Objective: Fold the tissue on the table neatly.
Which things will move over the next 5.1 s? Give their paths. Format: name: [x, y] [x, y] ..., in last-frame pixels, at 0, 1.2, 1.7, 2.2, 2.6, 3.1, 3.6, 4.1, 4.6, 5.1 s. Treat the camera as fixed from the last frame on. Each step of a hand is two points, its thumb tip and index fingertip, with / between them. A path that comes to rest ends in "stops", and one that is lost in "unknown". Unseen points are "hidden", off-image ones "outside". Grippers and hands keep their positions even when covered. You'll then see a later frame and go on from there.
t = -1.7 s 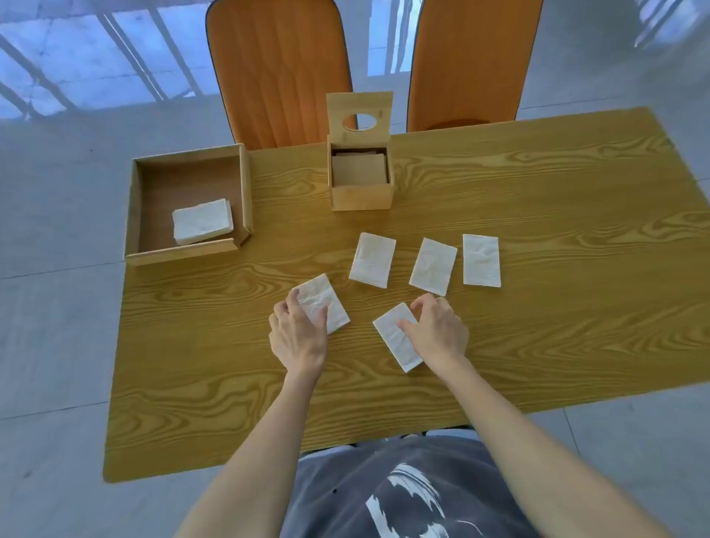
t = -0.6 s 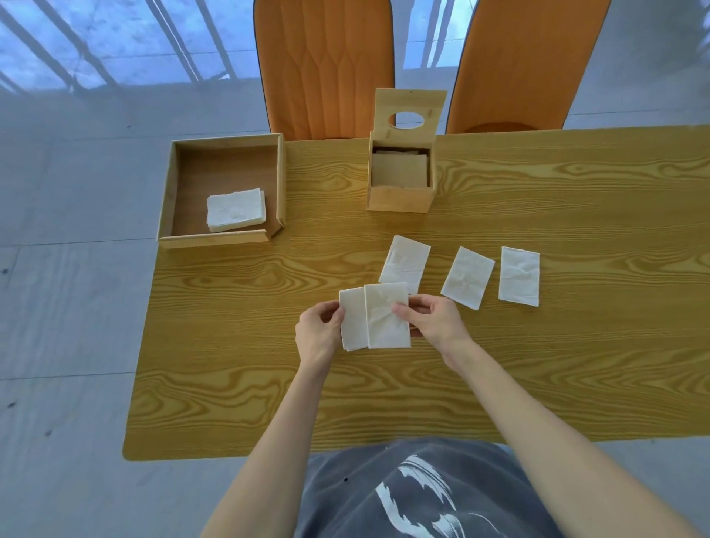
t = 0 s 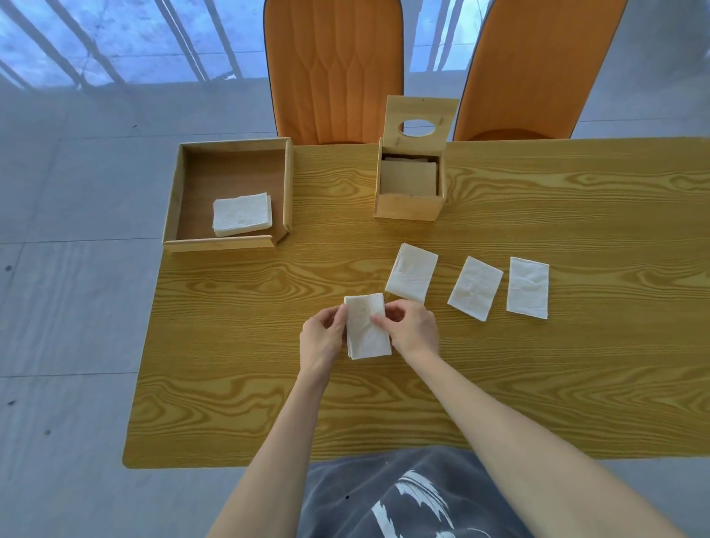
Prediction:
folded white tissue: [365, 327] [366, 324] [366, 326] [369, 324] [370, 324] [369, 324] [365, 325] [368, 325] [398, 318] [423, 308]
folded white tissue: [412, 273] [406, 278] [368, 320] hidden hidden hidden hidden hidden hidden hidden
folded white tissue: [475, 288] [475, 288] [475, 288] [477, 284] [466, 285] [429, 292] [394, 308] [371, 322] hidden hidden
left hand: [348, 307]/[350, 311] [346, 312]/[344, 308] [342, 312]/[343, 309] [359, 317]/[346, 306] [358, 318]/[347, 306] [357, 317]/[345, 308] [349, 310]/[345, 308] [355, 310]/[348, 310] [385, 311]/[375, 303] [412, 297]/[400, 291]
right hand: [372, 313]/[382, 312] [417, 279]/[420, 277] [376, 316]/[385, 319] [466, 284]/[479, 287] [464, 291]/[482, 300] [436, 299]/[451, 296] [405, 313]/[407, 315] [381, 324]/[389, 331] [466, 292]/[467, 298] [532, 285]/[550, 292]

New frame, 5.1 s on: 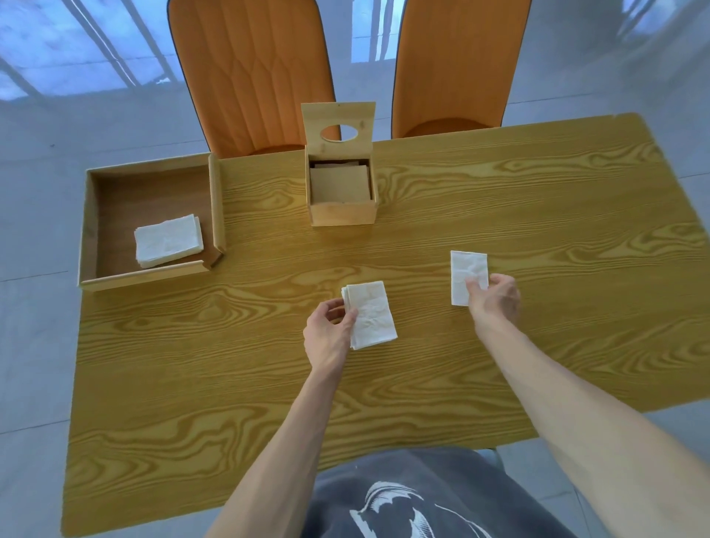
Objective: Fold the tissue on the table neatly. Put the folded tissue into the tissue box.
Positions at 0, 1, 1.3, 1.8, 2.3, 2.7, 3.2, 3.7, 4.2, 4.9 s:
folded white tissue: [369, 315] [360, 327] [364, 322] [365, 314] [354, 318] [355, 315] [351, 265] [341, 180] stops
folded white tissue: [469, 278] [379, 305] [370, 319] hidden hidden hidden hidden hidden hidden hidden
left hand: [356, 306]/[345, 300] [348, 319]/[340, 311] [346, 316]/[340, 311] [360, 325]/[350, 307] [336, 333]/[334, 312] [340, 331]/[342, 313] [325, 257]/[321, 254] [318, 164]/[310, 170] [316, 161]/[311, 166] [298, 174]/[294, 181]
right hand: [472, 277]/[491, 280] [388, 314]/[397, 300] [379, 324]/[386, 315] [369, 320]/[387, 298] [366, 327]/[367, 314] [368, 323]/[367, 309] [374, 257]/[377, 255] [362, 154]/[370, 162] [364, 159]/[372, 165] [368, 168]/[373, 169]

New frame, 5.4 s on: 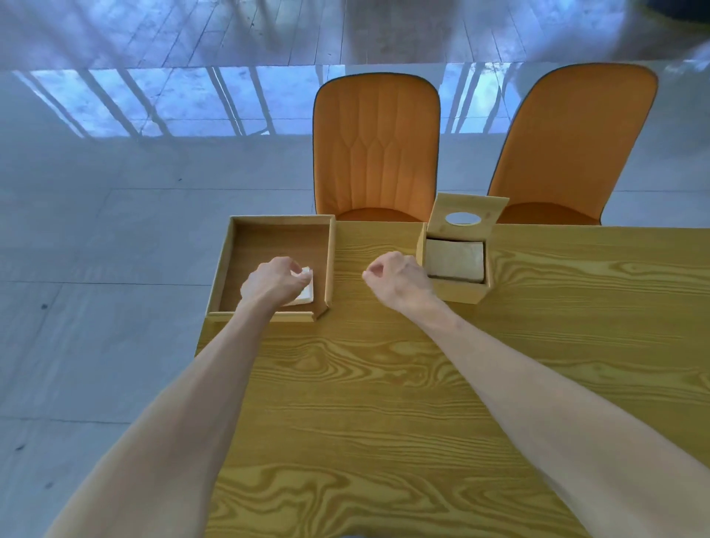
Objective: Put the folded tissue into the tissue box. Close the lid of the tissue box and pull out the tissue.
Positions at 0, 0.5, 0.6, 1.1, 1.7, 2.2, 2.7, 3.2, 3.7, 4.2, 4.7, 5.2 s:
stack of white tissues: [291, 287] [282, 284] [282, 284] [287, 285] [309, 274] [417, 285] [463, 254] stops
wooden tissue box lid with oval hole: [464, 217] [464, 217] [464, 217] [464, 217] [464, 217] [464, 217] [464, 217] [464, 217] [464, 217] [470, 216] [464, 240] [460, 253]
left hand: [309, 269]/[298, 268] [264, 276]/[247, 274] [264, 277]/[249, 277] [275, 280]/[268, 278] [294, 263]/[300, 258] [390, 280]/[399, 272] [437, 240]/[433, 239] [432, 238]/[426, 237] [432, 219]/[421, 230] [450, 183]/[438, 213] [442, 235]/[425, 236] [442, 263]/[420, 246]
right hand: [368, 270]/[369, 279] [302, 287]/[299, 291] [300, 287]/[294, 291] [303, 287]/[296, 288] [326, 268]/[336, 266] [443, 275]/[437, 277] [491, 245]/[491, 251] [483, 246]/[487, 251] [500, 230]/[504, 238] [502, 192]/[500, 220] [490, 243]/[498, 245] [482, 266]/[500, 255]

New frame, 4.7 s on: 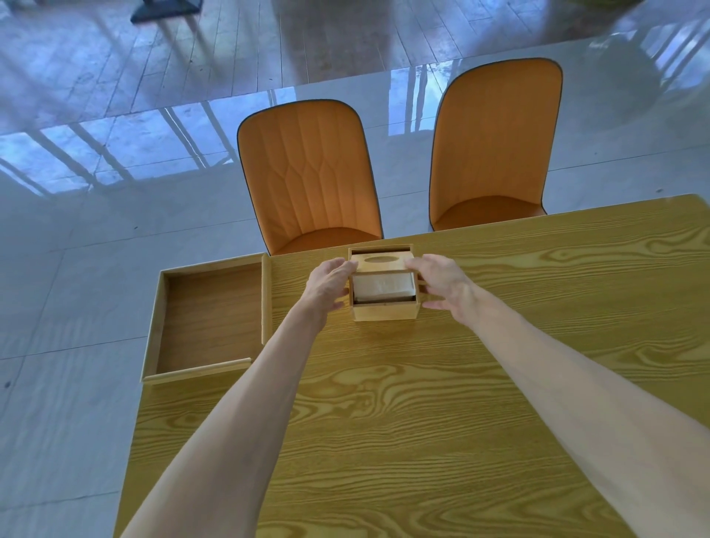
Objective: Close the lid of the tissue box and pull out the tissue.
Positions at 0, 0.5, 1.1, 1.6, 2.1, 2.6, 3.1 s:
wooden tissue box lid with oval hole: [382, 261] [382, 274] stops
left hand: [356, 261]/[346, 262] [363, 288]/[345, 273] stops
right hand: [403, 262]/[419, 258] [402, 284]/[423, 267] [394, 278]/[394, 261] [378, 266]/[382, 266] [380, 270]/[382, 263] [389, 267]/[391, 262] [390, 271]/[390, 263]

